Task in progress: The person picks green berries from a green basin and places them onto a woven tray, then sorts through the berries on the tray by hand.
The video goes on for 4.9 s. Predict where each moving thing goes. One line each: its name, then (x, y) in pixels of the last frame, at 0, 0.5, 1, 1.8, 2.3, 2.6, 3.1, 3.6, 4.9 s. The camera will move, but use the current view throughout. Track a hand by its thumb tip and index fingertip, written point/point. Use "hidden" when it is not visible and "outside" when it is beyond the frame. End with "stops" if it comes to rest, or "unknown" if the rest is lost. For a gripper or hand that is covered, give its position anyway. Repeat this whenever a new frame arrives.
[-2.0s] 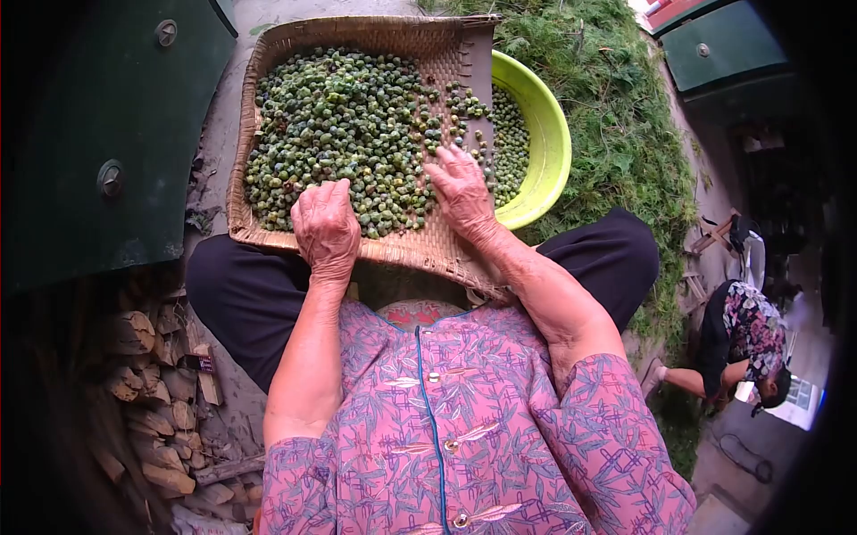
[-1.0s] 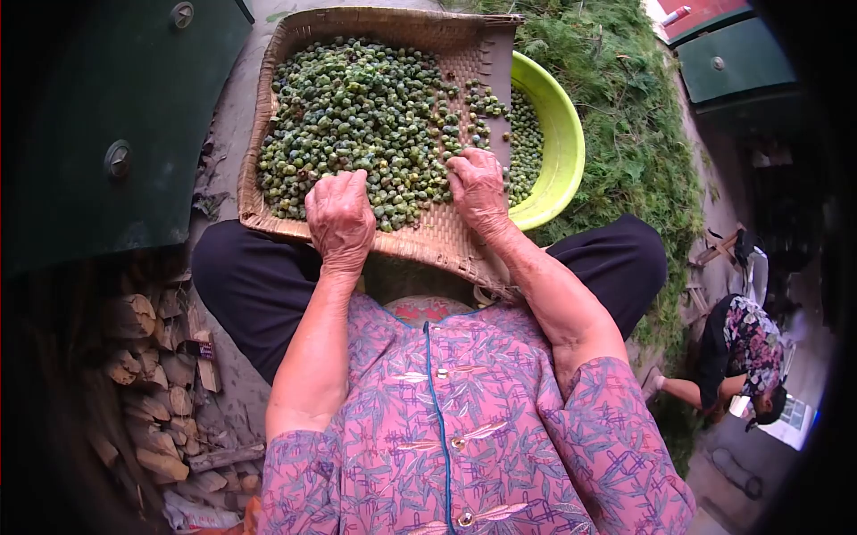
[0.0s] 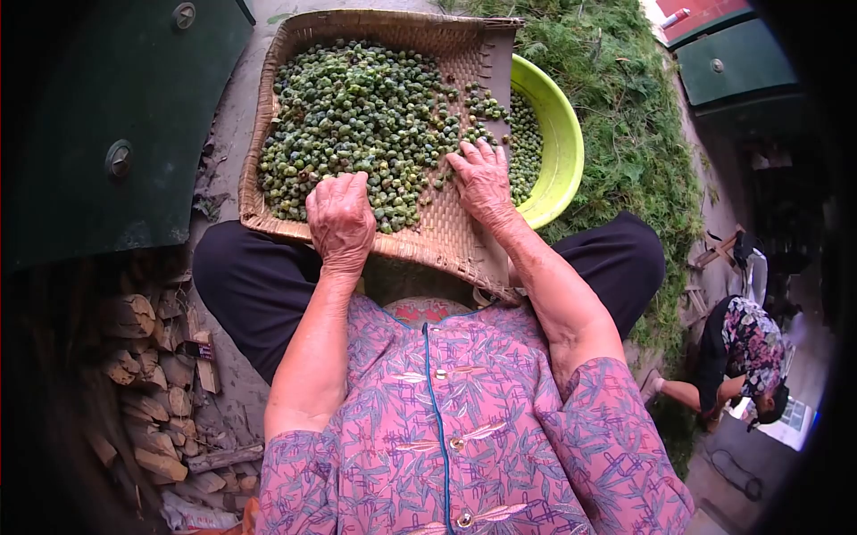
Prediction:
pile of green berries: (362, 131) (360, 130) (360, 131) (359, 134) (359, 135) (358, 137) (361, 137) (361, 134) (393, 132)
right hand: (457, 177)/(451, 154) (407, 145)/(408, 116) (453, 219)/(445, 205) (457, 182)/(453, 169) (454, 173)/(455, 168) (408, 223)/(396, 218) (416, 200)/(407, 192) (456, 159)/(441, 140) (532, 125)/(526, 111)

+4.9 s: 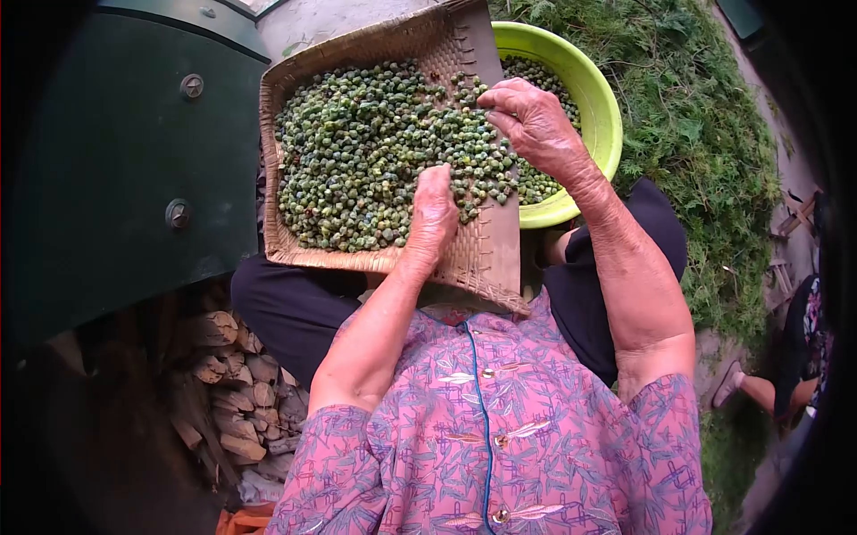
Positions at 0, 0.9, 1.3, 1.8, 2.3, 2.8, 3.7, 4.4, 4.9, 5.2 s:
left hand: (442, 191)/(448, 167) (407, 171)/(410, 173) (416, 171)/(415, 168) (439, 176)/(441, 173) (505, 252)/(503, 248) (499, 231)/(503, 224) (490, 215)/(488, 213) (466, 195)/(471, 182) (439, 187)/(440, 180) (424, 198)/(434, 195)
right hand: (490, 115)/(482, 99) (481, 97)/(474, 80) (487, 98)/(474, 87) (450, 180)/(441, 168) (461, 149)/(445, 130) (477, 119)/(466, 103) (485, 104)/(477, 90) stops

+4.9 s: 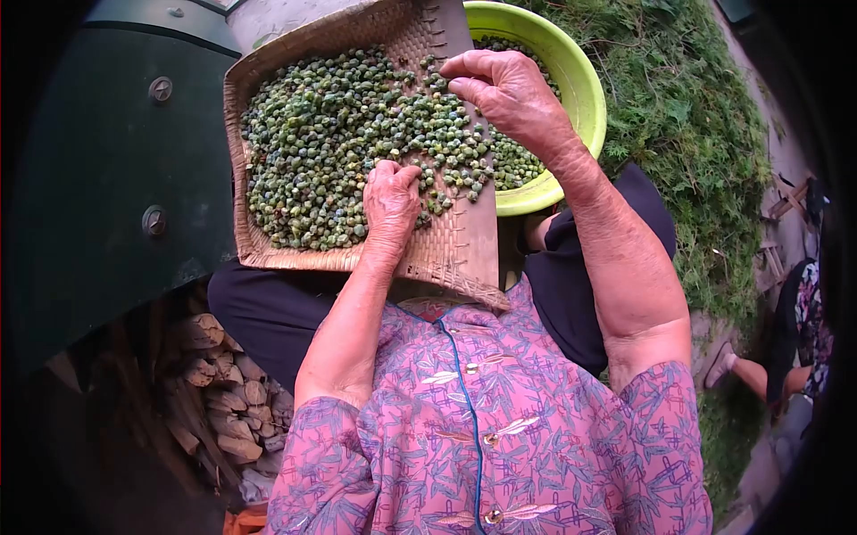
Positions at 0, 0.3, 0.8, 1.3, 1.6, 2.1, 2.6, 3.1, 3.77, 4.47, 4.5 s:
left hand: (410, 179)/(411, 171) (395, 191)/(405, 187) (400, 131)/(385, 107) (386, 86)/(387, 62) (369, 77)/(370, 71) (406, 174)/(414, 139) (370, 181)/(364, 165) (369, 168)/(353, 146) (438, 155)/(429, 148) (433, 144)/(433, 140) (431, 143)/(431, 139)
right hand: (452, 82)/(446, 72) (452, 83)/(446, 73) (456, 73)/(449, 62) (466, 50)/(459, 41) (461, 50)/(455, 40) (459, 50)/(452, 41) (458, 51)/(450, 40) (459, 50)/(454, 40) (459, 52)/(451, 41) (456, 95)/(445, 79) (455, 105)/(444, 88)

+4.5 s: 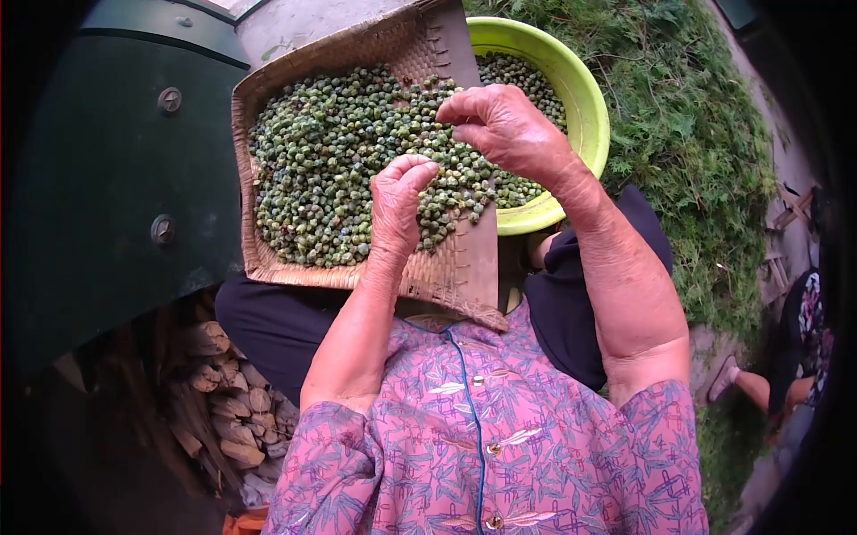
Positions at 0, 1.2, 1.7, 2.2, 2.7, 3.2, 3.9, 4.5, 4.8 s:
left hand: (432, 166)/(432, 162) (487, 244)/(499, 235) (398, 144)/(382, 119) (453, 113)/(437, 87) (484, 192)/(498, 171) (438, 172)/(436, 156) (480, 170)/(484, 155) (524, 166)/(538, 150) (448, 146)/(443, 133)
right hand: (455, 131)/(444, 113) (462, 97)/(453, 82) (481, 63)/(475, 51) (486, 57)/(480, 45) (489, 60)/(483, 49) (488, 65)/(481, 51) stops

